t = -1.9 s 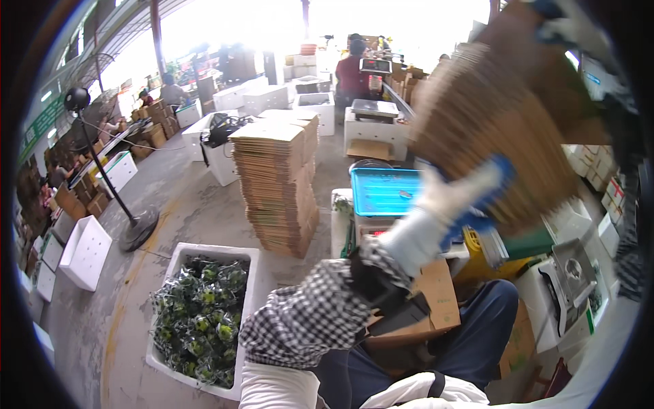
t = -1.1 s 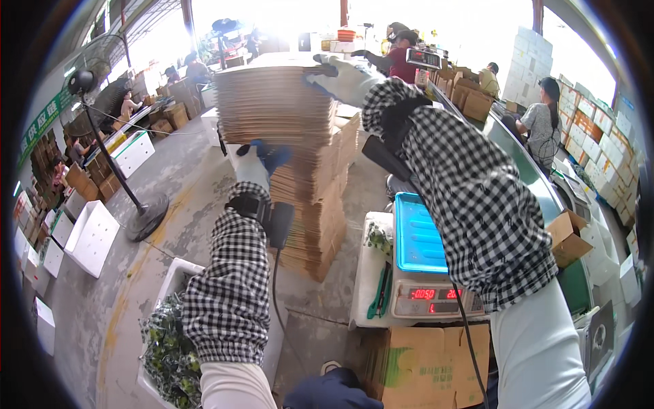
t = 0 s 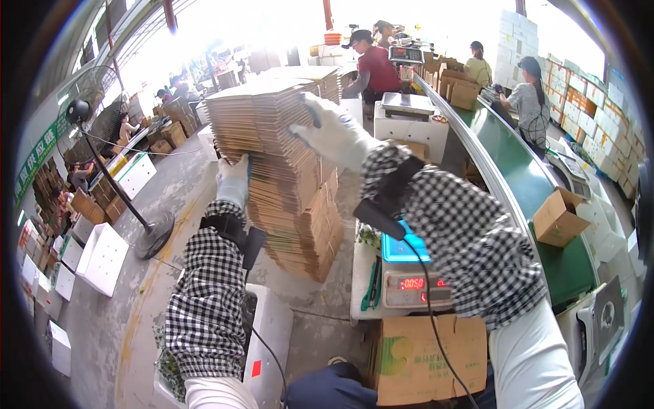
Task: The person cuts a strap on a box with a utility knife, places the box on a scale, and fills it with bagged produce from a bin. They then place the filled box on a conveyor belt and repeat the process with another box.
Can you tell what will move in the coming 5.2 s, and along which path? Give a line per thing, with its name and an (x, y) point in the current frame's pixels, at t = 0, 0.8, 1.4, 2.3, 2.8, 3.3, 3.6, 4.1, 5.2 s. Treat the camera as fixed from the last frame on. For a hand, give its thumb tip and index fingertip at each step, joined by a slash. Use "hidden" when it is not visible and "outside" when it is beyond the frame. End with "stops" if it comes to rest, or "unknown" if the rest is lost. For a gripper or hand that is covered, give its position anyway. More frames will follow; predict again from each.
cardboard box with green print: (431, 358) (421, 352) (478, 353) (457, 362) (456, 368) (454, 362) (441, 361) (489, 286) (406, 328)
left hand: (243, 157)/(227, 152) (386, 319)/(371, 312) (346, 301)/(383, 282) (422, 329)/(409, 303) (422, 329)/(416, 308) (435, 348)/(416, 314) (362, 346)/(347, 308) (235, 374)/(217, 339) (249, 342)/(243, 331)
right hand: (295, 126)/(308, 87) (463, 312)/(473, 306) (526, 277)/(514, 264) (486, 335)/(481, 308) (465, 336)/(472, 305) (449, 376)/(456, 321) (461, 379)/(445, 340) (550, 279)/(533, 263) (460, 333)/(442, 321)

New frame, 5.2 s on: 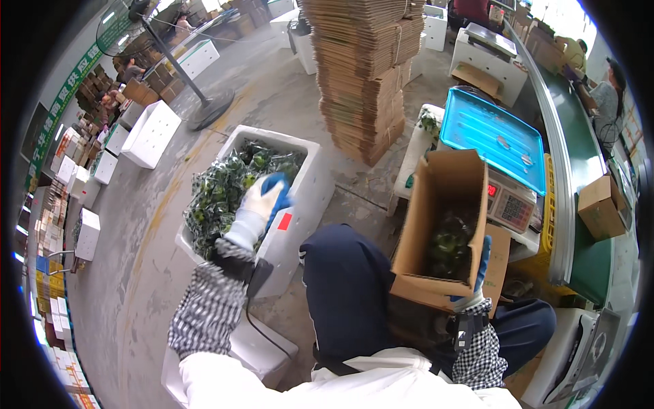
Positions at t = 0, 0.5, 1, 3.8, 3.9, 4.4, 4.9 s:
cardboard box with green print: (445, 225) (471, 220) (490, 229) (513, 130) (499, 119) (519, 124) (519, 124)
white foam bin of bagged limes: (250, 199) (264, 214) (276, 206) stops
left hand: (294, 188)/(290, 180) (310, 239)/(298, 233) (259, 209)/(234, 170) (470, 112)/(463, 107) (445, 86)/(439, 86) (423, 69)/(417, 82) (277, 28)/(302, 26)
right hand: (490, 253)/(477, 236) (495, 266)/(487, 250) (505, 274)/(499, 257) (539, 157)/(536, 147) (532, 135)/(530, 128) (573, 123)/(565, 120) (542, 168)/(539, 169)

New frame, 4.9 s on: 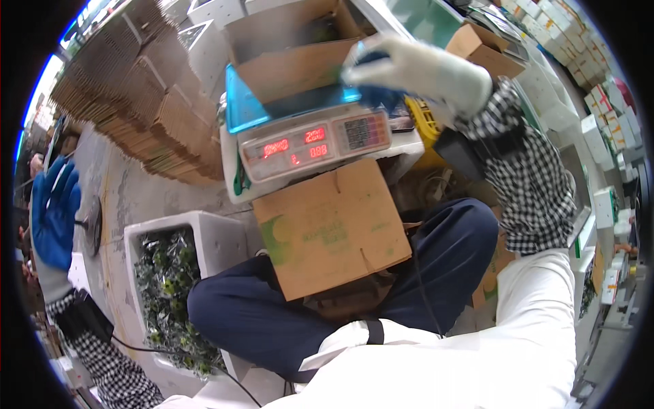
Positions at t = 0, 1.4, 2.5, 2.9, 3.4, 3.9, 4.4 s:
cardboard box with green print: (291, 53) (300, 48) (310, 44) (290, 58) (422, 38) (492, 97) (490, 90)
left hand: (42, 193)/(55, 164) (196, 234)/(215, 214) (162, 129)/(175, 109) (266, 56)/(246, 41) (352, 7)/(384, 27) (477, 99)/(480, 101) (270, 146)/(282, 146)
right hand: (349, 79)/(350, 81) (325, 41)/(322, 20) outside (311, 43)/(309, 37) (481, 30)/(441, 35) (536, 99)/(520, 102) (531, 87)/(525, 94)

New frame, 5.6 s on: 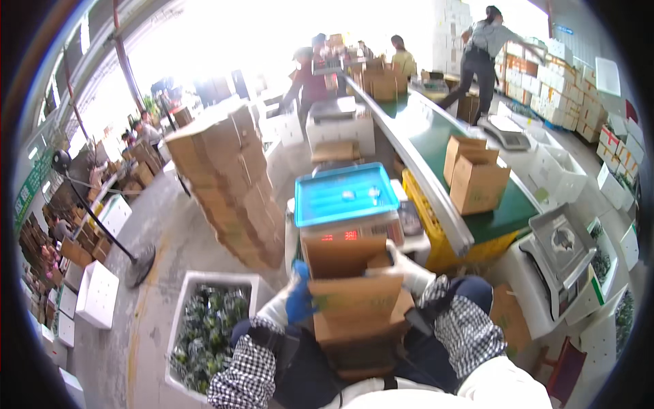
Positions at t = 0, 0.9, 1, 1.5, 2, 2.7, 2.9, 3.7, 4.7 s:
cardboard box with green print: (353, 281) (347, 288) (357, 281) (369, 273) (329, 296) (367, 267) (349, 265) (339, 279) (350, 283)
limes in clear plastic wrap: hidden hidden hidden hidden hidden hidden (189, 326) (170, 313) hidden
left hand: (303, 263)/(319, 274) (296, 280)/(297, 266) (296, 282)/(301, 273) (277, 272)/(283, 261) (215, 331)/(200, 308) (227, 334)/(217, 318) (199, 330)/(185, 321) (167, 322)/(160, 314) (235, 353)/(221, 328)
right hand: (369, 271)/(373, 241) (347, 275)/(348, 252) (344, 274)/(346, 250) (326, 312)/(315, 272) (344, 307)/(318, 266) (404, 250)/(387, 246) (396, 254)/(377, 250) (381, 268)/(359, 266) (388, 288)/(387, 273)

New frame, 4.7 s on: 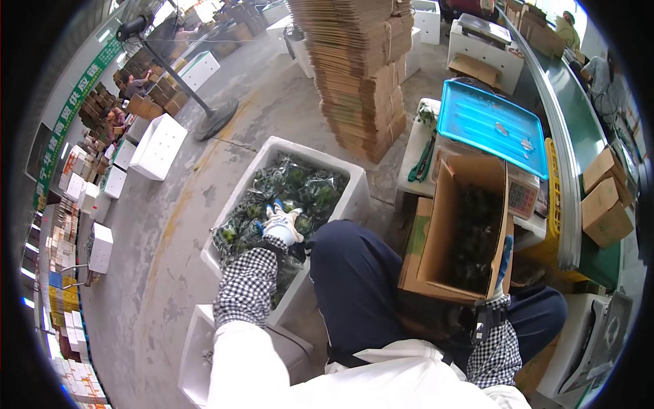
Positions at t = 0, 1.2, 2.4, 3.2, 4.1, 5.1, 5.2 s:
cardboard box with green print: (465, 225) (461, 222) (473, 223) (468, 224) (521, 153) (505, 106) (505, 106)
left hand: (303, 241)/(298, 207) (304, 225)/(306, 194) (320, 190)/(318, 168) (419, 168)/(423, 116) (496, 184)/(512, 186) (428, 74)/(427, 79) (399, 67)/(401, 77)
right hand: (496, 255)/(502, 238) (505, 247)/(489, 229) (509, 255)/(497, 235) (510, 243)/(489, 224) (568, 210)/(551, 179) (575, 141)/(565, 135) (588, 147)/(577, 140)

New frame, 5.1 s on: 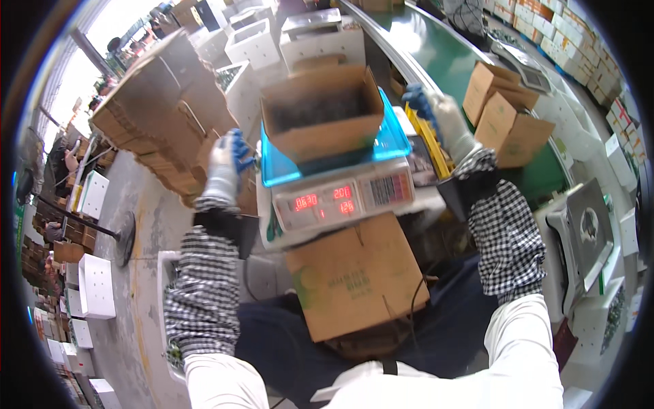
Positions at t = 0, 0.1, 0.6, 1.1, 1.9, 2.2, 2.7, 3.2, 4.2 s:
cardboard box with green print: (511, 133) (511, 133) (511, 133) (511, 133) (511, 133) (511, 133) (509, 113) (513, 107) (513, 107)
cardboard box with green print: (322, 112) (322, 112) (322, 112) (308, 122) (511, 132) (516, 165) (505, 151) (493, 121) (533, 160)
cardboard box with green print: (356, 276) (356, 276) (356, 276) (356, 276) (356, 276) (356, 276) (356, 276) (356, 276) (354, 296)
cardboard box with green print: (493, 90) (493, 90) (493, 90) (493, 90) (493, 90) (493, 90) (493, 77) (482, 67) (482, 67)
left hand: (231, 133)/(237, 136) (198, 150)/(210, 153) (108, 215)/(121, 208) (266, 118)/(273, 115) (451, 115)/(468, 126) (473, 155)/(470, 158) (470, 181)/(470, 179) (277, 243)/(281, 237) (266, 279)/(278, 273)
right hand: (420, 91)/(407, 92) (438, 88)/(422, 89) (430, 108)/(416, 108) (333, 101)/(338, 103) (567, 178)/(550, 155) (529, 182)/(551, 177) (490, 180)/(526, 173) (483, 148)/(514, 146) (412, 198)/(398, 195)

